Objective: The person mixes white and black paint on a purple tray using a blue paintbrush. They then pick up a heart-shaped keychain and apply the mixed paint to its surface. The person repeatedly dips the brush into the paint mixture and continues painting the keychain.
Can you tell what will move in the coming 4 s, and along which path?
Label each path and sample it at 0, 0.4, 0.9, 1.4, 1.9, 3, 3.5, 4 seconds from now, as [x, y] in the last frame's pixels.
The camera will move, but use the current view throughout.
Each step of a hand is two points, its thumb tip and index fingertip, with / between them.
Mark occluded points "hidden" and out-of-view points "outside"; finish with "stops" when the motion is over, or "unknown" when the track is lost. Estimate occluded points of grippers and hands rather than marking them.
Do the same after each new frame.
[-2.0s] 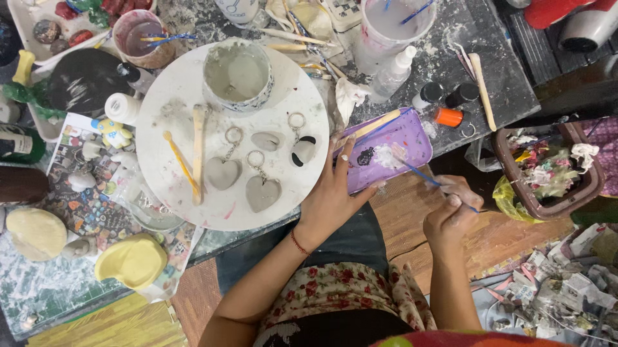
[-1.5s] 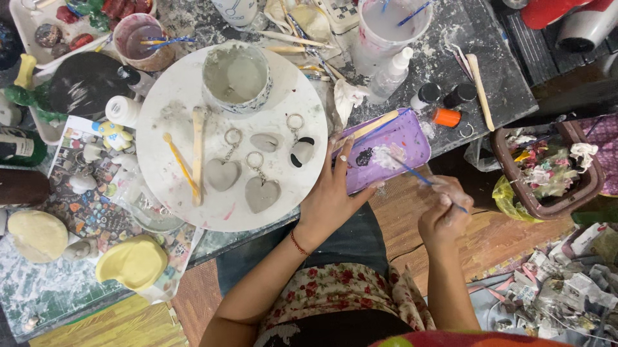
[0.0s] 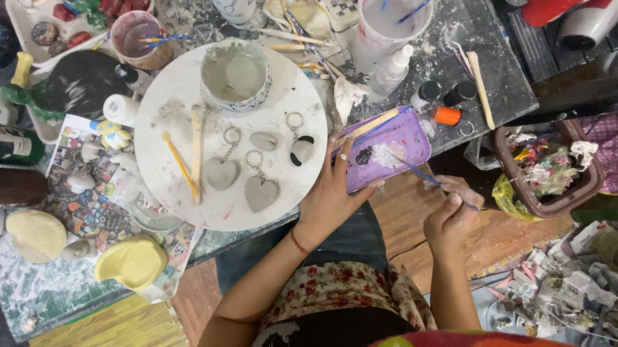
long blue paintbrush: [435, 182] [428, 183] [431, 183] [437, 187] [431, 186] [426, 184] [429, 190] [423, 188]
right hand: [452, 192]/[447, 187] [446, 195]/[442, 188] [454, 194]/[451, 189] [455, 195]/[454, 189] [452, 199]/[449, 192] [445, 198]/[442, 190] [446, 201]/[440, 193] [438, 198]/[432, 192]

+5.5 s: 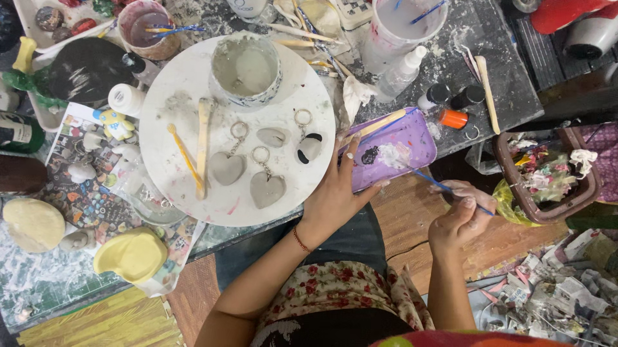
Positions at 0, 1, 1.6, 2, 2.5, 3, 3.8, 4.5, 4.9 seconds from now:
long blue paintbrush: [444, 188] [446, 180] [521, 76] [454, 12] [484, 120] [441, 167] [446, 163] [449, 158] [449, 157]
right hand: [472, 200]/[466, 194] [471, 190]/[462, 183] [590, 98]/[582, 90] outside/[471, 9] [548, 126]/[523, 130] [472, 171]/[461, 171] [463, 164]/[465, 166] [464, 158]/[466, 160] [463, 158]/[465, 160]

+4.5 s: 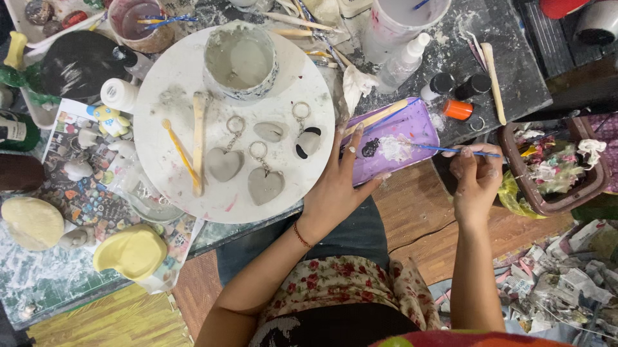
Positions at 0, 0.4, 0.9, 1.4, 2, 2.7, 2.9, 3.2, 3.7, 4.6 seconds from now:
long blue paintbrush: [452, 149] [452, 148] [453, 149] [457, 140] [445, 145] [434, 147] [432, 150] [428, 148] hidden hidden
left hand: [383, 180]/[356, 127] [384, 179]/[357, 126] [383, 180]/[357, 128] [411, 164]/[417, 132] [384, 166]/[392, 132] [362, 169]/[377, 136] [364, 167]/[373, 137] [372, 173]/[375, 143] [380, 156]/[385, 121] [353, 158]/[359, 136]
right hand: [467, 149]/[470, 151] [466, 149]/[469, 151] [469, 152]/[470, 150] [471, 147]/[475, 137] [449, 145]/[450, 140] [434, 148]/[435, 145] [432, 150]/[432, 147] [428, 148]/[432, 144] [388, 154]/[394, 137] [295, 9]/outside

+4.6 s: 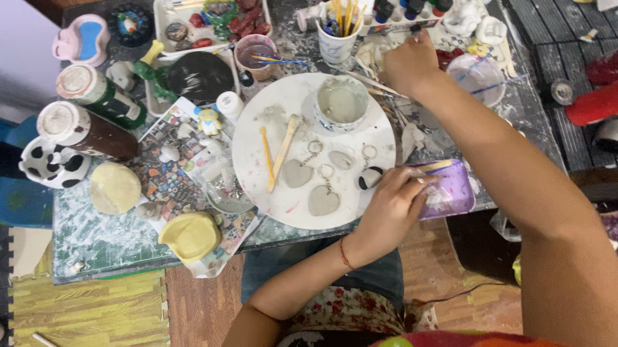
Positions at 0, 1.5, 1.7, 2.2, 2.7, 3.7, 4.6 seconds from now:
long blue paintbrush: hidden [320, 34] [330, 40] [429, 112] [519, 136] hidden [529, 76]
left hand: [427, 195]/[437, 179] [414, 192]/[420, 181] [415, 193]/[420, 182] [414, 194]/[414, 185] [419, 198]/[423, 181] [417, 192]/[424, 176] [415, 193]/[420, 178]
right hand: [384, 76]/[396, 68] [338, 35]/[351, 37] [379, 47]/[374, 44] [490, 137]/[487, 137] [566, 168]/[561, 175] [448, 52]/[458, 24] [590, 60]/[580, 66]

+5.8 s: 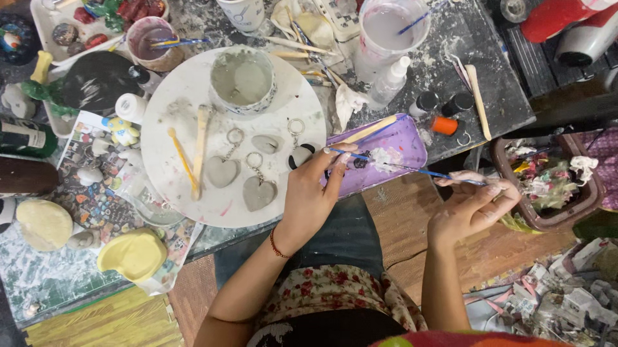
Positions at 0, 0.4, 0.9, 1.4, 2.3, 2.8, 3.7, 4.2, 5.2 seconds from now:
long blue paintbrush: [435, 174] [422, 169] [422, 172] [422, 169] [421, 166] [421, 168] [421, 172] [422, 170] [432, 162]
right hand: [496, 187]/[491, 185] [482, 183]/[480, 181] [484, 186]/[481, 185] [481, 183]/[479, 182] [478, 179]/[475, 177] [477, 180]/[475, 180] [479, 184]/[477, 181] [477, 184]/[475, 184] [483, 173]/[478, 171]

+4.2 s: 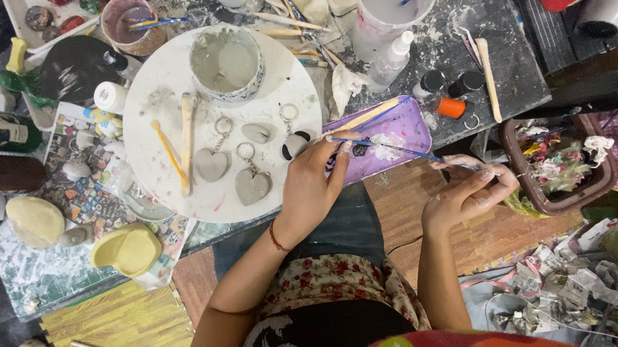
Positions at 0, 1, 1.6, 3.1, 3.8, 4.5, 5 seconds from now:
long blue paintbrush: [428, 156] [439, 147] [437, 152] [436, 149] [437, 149] [437, 148] [462, 139]
right hand: [488, 172]/[485, 171] [495, 159]/[489, 157] [486, 169]/[484, 162] [485, 164]/[480, 155] [479, 162]/[479, 151] [480, 161]/[482, 151] [518, 158]/[518, 152]

